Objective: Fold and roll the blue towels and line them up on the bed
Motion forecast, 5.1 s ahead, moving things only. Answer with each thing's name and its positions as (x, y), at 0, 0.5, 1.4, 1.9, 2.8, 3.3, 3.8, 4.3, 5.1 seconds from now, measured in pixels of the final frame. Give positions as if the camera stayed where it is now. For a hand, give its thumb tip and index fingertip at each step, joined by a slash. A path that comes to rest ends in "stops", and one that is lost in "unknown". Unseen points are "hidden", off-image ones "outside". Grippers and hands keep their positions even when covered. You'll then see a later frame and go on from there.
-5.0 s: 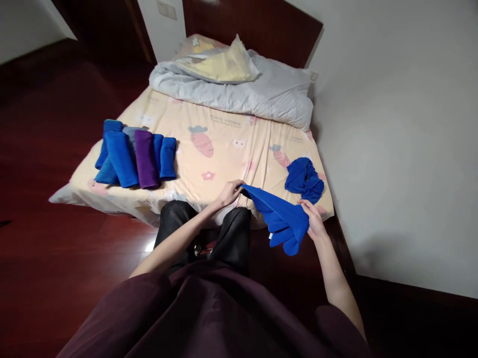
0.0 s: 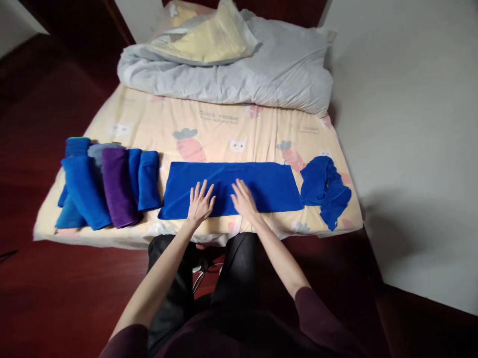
blue towel: (230, 188) (230, 190) (241, 189) (227, 191) (234, 188) (238, 190) stops
left hand: (214, 197)/(213, 185) (185, 197)/(176, 186) (198, 177)/(192, 166) (183, 168)/(174, 159) (173, 204)/(165, 193) (174, 223)/(160, 213) (178, 243)/(163, 234) (178, 270)/(165, 256) (208, 222)/(212, 215)
right hand: (232, 195)/(232, 184) (284, 190)/(288, 182) (273, 175)/(278, 168) (284, 166)/(287, 160) (287, 198)/(293, 189) (286, 205)/(293, 197) (267, 249)/(270, 234) (234, 282)/(237, 262) (234, 230)/(233, 226)

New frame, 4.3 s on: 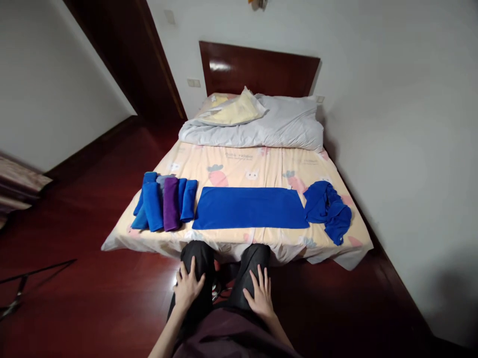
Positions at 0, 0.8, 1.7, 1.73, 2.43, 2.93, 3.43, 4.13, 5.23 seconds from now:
blue towel: (251, 208) (251, 208) (251, 208) (251, 208) (251, 208) (254, 206) (253, 207) (251, 200) (238, 191)
left hand: (202, 272)/(193, 258) (228, 230)/(231, 226) (253, 189)/(255, 188) (253, 189)/(255, 188) (253, 185)/(254, 183) (253, 179)/(256, 178) (249, 168)/(248, 168) (216, 169)/(215, 166) (207, 162)/(204, 161)
right hand: (247, 289)/(250, 270) (248, 236)/(247, 236) (255, 228)/(252, 228) (255, 228)/(252, 228) (254, 229)/(252, 230) (263, 232)/(262, 233) (283, 222)/(285, 221) (294, 189)/(297, 183) (270, 166)/(275, 166)

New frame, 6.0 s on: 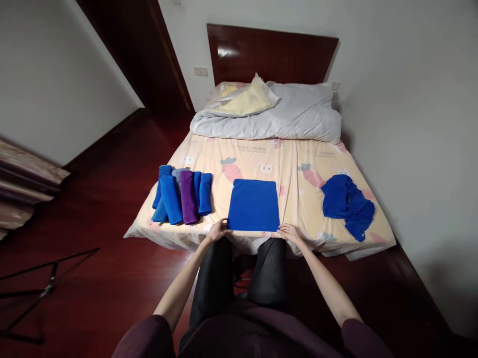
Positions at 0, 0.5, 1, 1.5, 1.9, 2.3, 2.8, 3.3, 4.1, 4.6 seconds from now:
left hand: (231, 229)/(229, 219) (231, 225)/(226, 221) (236, 191)/(232, 193) (236, 181)/(235, 181) (236, 176)/(236, 177) (246, 187)/(244, 180) (233, 215)/(233, 210) (231, 218)/(230, 213) (246, 188)/(241, 180) (234, 227)/(230, 215)
right hand: (277, 229)/(280, 228) (279, 225)/(283, 225) (274, 195)/(278, 195) (272, 182)/(273, 185) (274, 179)/(273, 181) (264, 188)/(267, 181) (261, 204)/(263, 195) (260, 203)/(262, 195) (265, 188)/(271, 181) (268, 220)/(273, 210)

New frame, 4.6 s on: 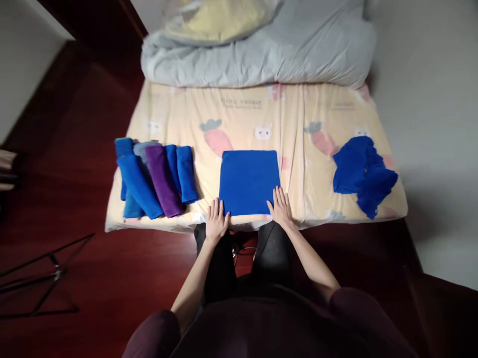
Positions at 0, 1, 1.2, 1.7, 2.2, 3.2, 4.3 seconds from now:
left hand: (229, 214)/(222, 200) (218, 217)/(222, 205) (218, 217)/(223, 207) (216, 222)/(221, 217) (215, 215)/(218, 211) (216, 211)/(216, 210) (217, 214)/(224, 209)
right hand: (268, 201)/(274, 188) (283, 216)/(281, 206) (281, 215)/(278, 204) (281, 218)/(276, 213) (281, 212)/(276, 207) (279, 208)/(278, 210) (281, 213)/(273, 209)

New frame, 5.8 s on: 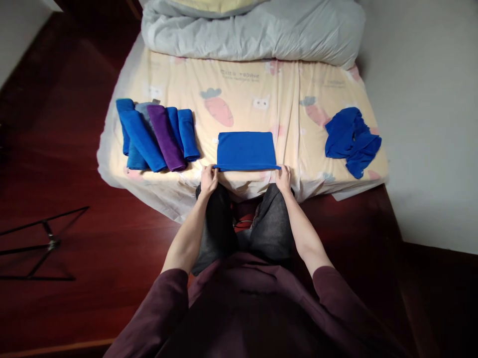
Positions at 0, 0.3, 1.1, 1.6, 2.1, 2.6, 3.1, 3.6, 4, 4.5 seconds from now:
blue towel: (246, 152) (246, 157) (246, 157) (246, 157) (246, 155) (246, 156) (245, 162) stops
left hand: (216, 169)/(218, 166) (215, 167)/(216, 166) (217, 167)/(217, 166) (231, 176)/(232, 167) (224, 175)/(231, 163) (221, 173)/(225, 165) (218, 165)/(217, 163) (219, 164)/(218, 163) (225, 172)/(228, 166) (219, 175)/(226, 164)
right hand: (278, 170)/(275, 166) (276, 168)/(275, 167) (276, 168)/(274, 169) (267, 175)/(263, 168) (271, 174)/(263, 164) (273, 171)/(267, 166) (273, 165)/(273, 165) (272, 164)/(272, 166) (269, 169)/(265, 165) (273, 172)/(266, 163)

